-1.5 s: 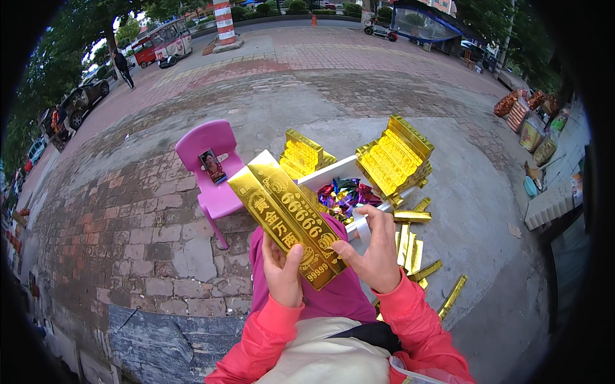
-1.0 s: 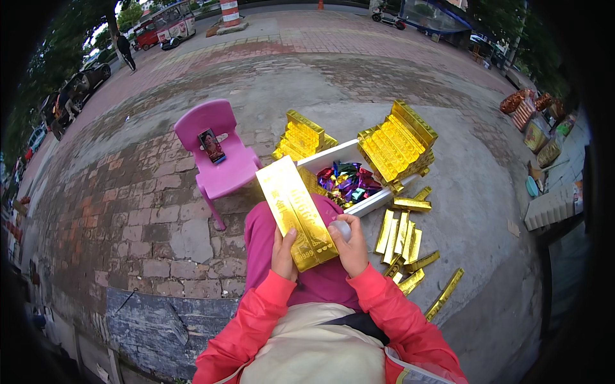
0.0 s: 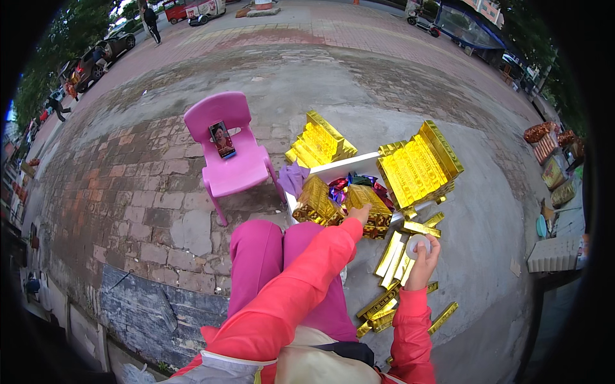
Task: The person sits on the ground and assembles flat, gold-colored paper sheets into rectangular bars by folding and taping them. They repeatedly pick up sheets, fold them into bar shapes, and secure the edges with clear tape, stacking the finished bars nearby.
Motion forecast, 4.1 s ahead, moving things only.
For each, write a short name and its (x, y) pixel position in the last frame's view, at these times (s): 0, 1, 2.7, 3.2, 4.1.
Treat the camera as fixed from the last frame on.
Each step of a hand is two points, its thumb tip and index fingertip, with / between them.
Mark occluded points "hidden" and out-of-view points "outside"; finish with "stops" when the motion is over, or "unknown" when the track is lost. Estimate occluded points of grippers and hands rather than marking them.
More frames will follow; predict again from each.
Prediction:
roll of clear tape: (418, 247) (351, 261) (297, 253) stops
gold paper bar: hidden hidden (424, 277) (391, 304) (417, 274)
left hand: (370, 203)/(358, 212) (342, 265)/(344, 251) (356, 295)/(363, 291) (370, 303)/(374, 299) (383, 301)/(370, 285)
right hand: (423, 242)/(425, 235) (364, 253)/(361, 247) (328, 276)/(331, 264) (366, 310)/(377, 314) (398, 294)/(389, 277)

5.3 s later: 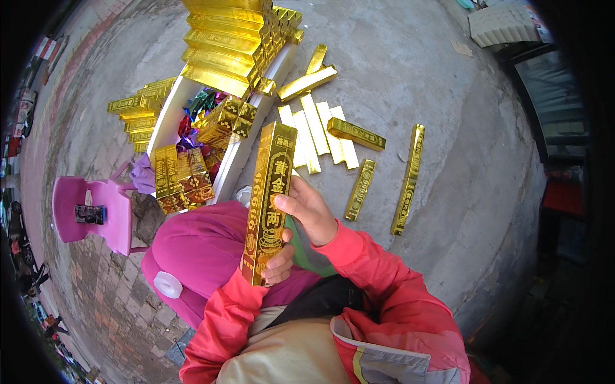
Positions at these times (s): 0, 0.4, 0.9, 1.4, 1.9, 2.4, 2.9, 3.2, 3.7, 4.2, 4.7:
gold paper bar: (269, 202) (320, 188) (329, 184) (329, 184) (329, 184) (329, 184) (329, 184) (329, 184) hidden hidden hidden
gold paper bar: (357, 133) (357, 133) (360, 126) (278, 151) (272, 157) (228, 160) (188, 200) (132, 343) outside outside outside
gold paper bar: (344, 139) (344, 139) (344, 139) (342, 128) (284, 169) (243, 180) (245, 199) (188, 273) (129, 360) (151, 356) (130, 367)
gold paper bar: (288, 123) (288, 123) (288, 123) (288, 123) (288, 123) (289, 132) (297, 150) (298, 149) (147, 299) (189, 333) (221, 353)
gold paper bar: (307, 142) (307, 142) (307, 142) (307, 142) (307, 142) (303, 133) (308, 131) (312, 117) (118, 308) (141, 351) (195, 379)
left hand: (261, 229)/(288, 234) (261, 214)/(280, 219) (267, 213)/(278, 216) (275, 189)/(278, 195) (280, 199)/(273, 195) (258, 222)/(246, 211) (273, 242)/(265, 226) (239, 283)/(234, 256) (163, 339)/(153, 307) (174, 336)/(164, 320) (146, 350)/(137, 337)
right hand: (276, 198)/(269, 180) (316, 184)/(322, 180) (333, 120)/(337, 124) (341, 155)/(351, 141) (305, 232)/(298, 203) (290, 163)/(309, 146) (326, 146)/(313, 146) (357, 138)/(313, 132) (210, 266)/(183, 258) (224, 314)/(182, 260) (273, 314)/(227, 313)

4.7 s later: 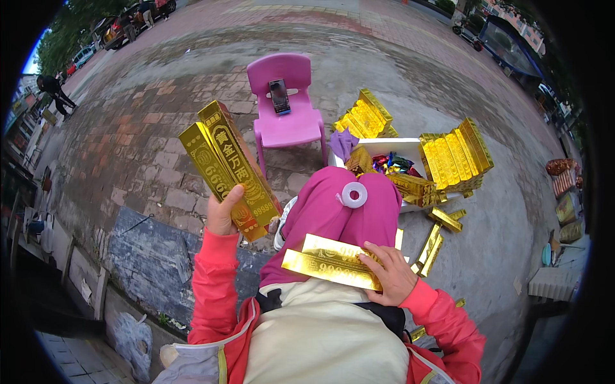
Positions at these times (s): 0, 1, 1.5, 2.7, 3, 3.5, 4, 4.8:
roll of clear tape: (354, 195) (369, 182) hidden (385, 188) stops
gold paper bar: (219, 180) (243, 182) (292, 184) (313, 188) (310, 187) (311, 186) (303, 189) (306, 184)
gold paper bar: (240, 163) (265, 168) (320, 179) (341, 185) (339, 185) (345, 187) (330, 188) (337, 182)
gold paper bar: (341, 252) (371, 259) stops
left hand: (236, 186)/(237, 173) (261, 190)/(263, 177) (315, 207)/(313, 189) (319, 190)/(323, 175) (329, 201)/(322, 176) (332, 214)/(325, 180) (317, 196)/(322, 179) (326, 192)/(320, 174)
right hand: (368, 290)/(362, 255) (365, 199)/(367, 185) (358, 200)/(365, 177) (345, 191)/(335, 181) (341, 198)/(337, 181) (342, 214)/(340, 187) (333, 210)/(337, 181) (334, 203)/(348, 174)

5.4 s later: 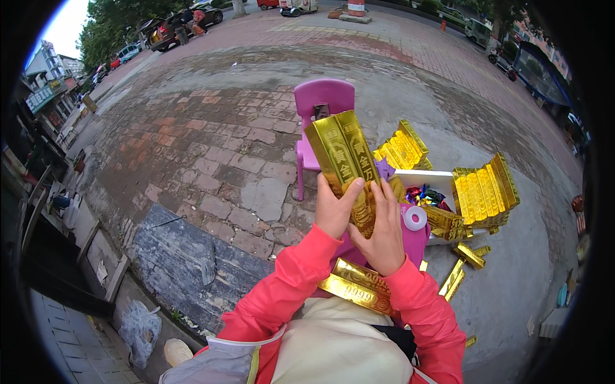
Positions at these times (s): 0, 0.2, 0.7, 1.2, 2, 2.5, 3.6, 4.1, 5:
gold paper bar: (334, 168) (342, 175) (361, 193) (315, 190) (347, 225) (364, 224) (359, 223) hidden hidden
gold paper bar: (357, 165) (364, 170) (382, 191) (341, 187) (378, 227) (382, 224) (387, 231) stops
gold paper bar: (363, 276) (363, 276) (363, 276) (360, 276) (411, 236) (396, 242) (421, 223) (368, 219) (366, 225)
left hand: (358, 180)/(342, 169) (338, 161)/(346, 150) (379, 198)/(370, 179) (329, 190)/(326, 179) (360, 229)/(356, 215) (376, 229)/(354, 193) (353, 216)/(355, 202) (348, 201)/(355, 201) (361, 209)/(364, 196)
right hand: (350, 225)/(377, 182) (381, 221)/(383, 183) (404, 224)/(388, 215) (356, 292)/(365, 267) (417, 214)/(402, 208) (406, 221)/(392, 218) (392, 244)/(381, 227) (351, 248)/(344, 239) (378, 307)/(377, 284)

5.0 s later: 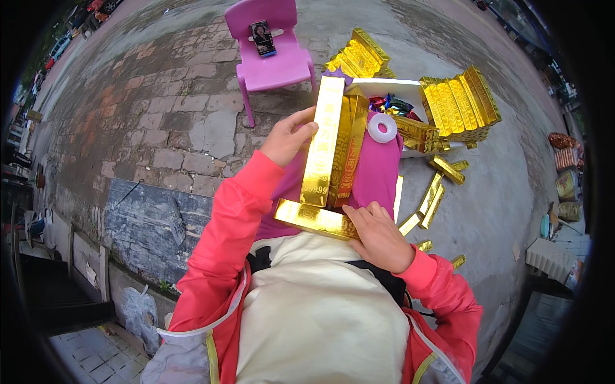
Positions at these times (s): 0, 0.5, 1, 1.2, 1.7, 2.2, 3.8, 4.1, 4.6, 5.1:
roll of clear tape: (382, 128) (382, 128) (382, 128) (382, 128) (382, 128) (382, 128) (383, 128) (393, 114) (387, 129) (404, 163)
gold paper bar: (320, 221) (387, 227) (357, 150) (342, 150) (337, 155) (334, 152) (334, 152) (333, 152) (349, 162) (360, 188)
gold paper bar: (322, 142) (318, 141) (310, 140) (306, 142) (307, 148) (306, 151) (306, 143) (300, 145) (313, 156) (331, 182)
left hand: (316, 124)/(318, 109) (310, 125)/(312, 111) (301, 126)/(304, 114) (295, 130)/(302, 121) (292, 139)/(303, 131) (327, 162)/(311, 131) (332, 158)/(288, 121) (327, 156)/(299, 118) (339, 174)/(322, 137) (346, 203)/(321, 155)
right hand: (356, 237)/(349, 211) (428, 215)/(408, 191) (352, 152)/(354, 125) (341, 162)/(364, 141) (335, 159)/(352, 143) (341, 147)/(341, 137) (368, 142)/(375, 120) (377, 123)/(392, 104) (360, 148)/(387, 128) (389, 178)/(410, 160)

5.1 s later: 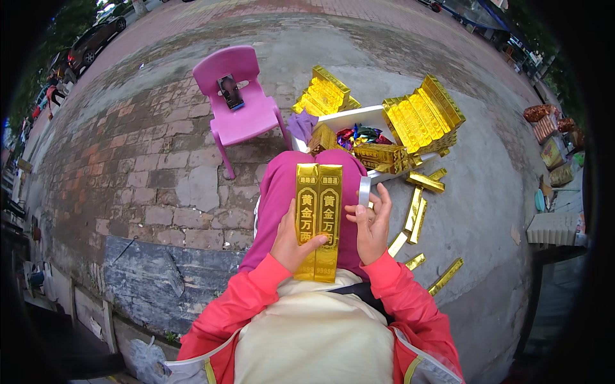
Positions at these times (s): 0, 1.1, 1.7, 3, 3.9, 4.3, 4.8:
roll of clear tape: (364, 192) (353, 159) (344, 157) (336, 159) stops
gold paper bar: (328, 223) (319, 210) stops
gold paper bar: (307, 221) (294, 205) (287, 199) (230, 191) (233, 191) (236, 195) (242, 199)
left hand: (324, 238)/(294, 198) (311, 203)/(280, 171) (310, 211)/(281, 174) (249, 195)/(204, 173) (254, 198)/(212, 174) (261, 203)/(222, 171) (269, 214)/(239, 172)
right hand: (358, 207)/(376, 185) (350, 170)/(361, 153) (343, 170)/(348, 152) (239, 192)/(244, 182) (238, 196)/(244, 187) (248, 195)/(250, 181) (253, 195)/(253, 181)

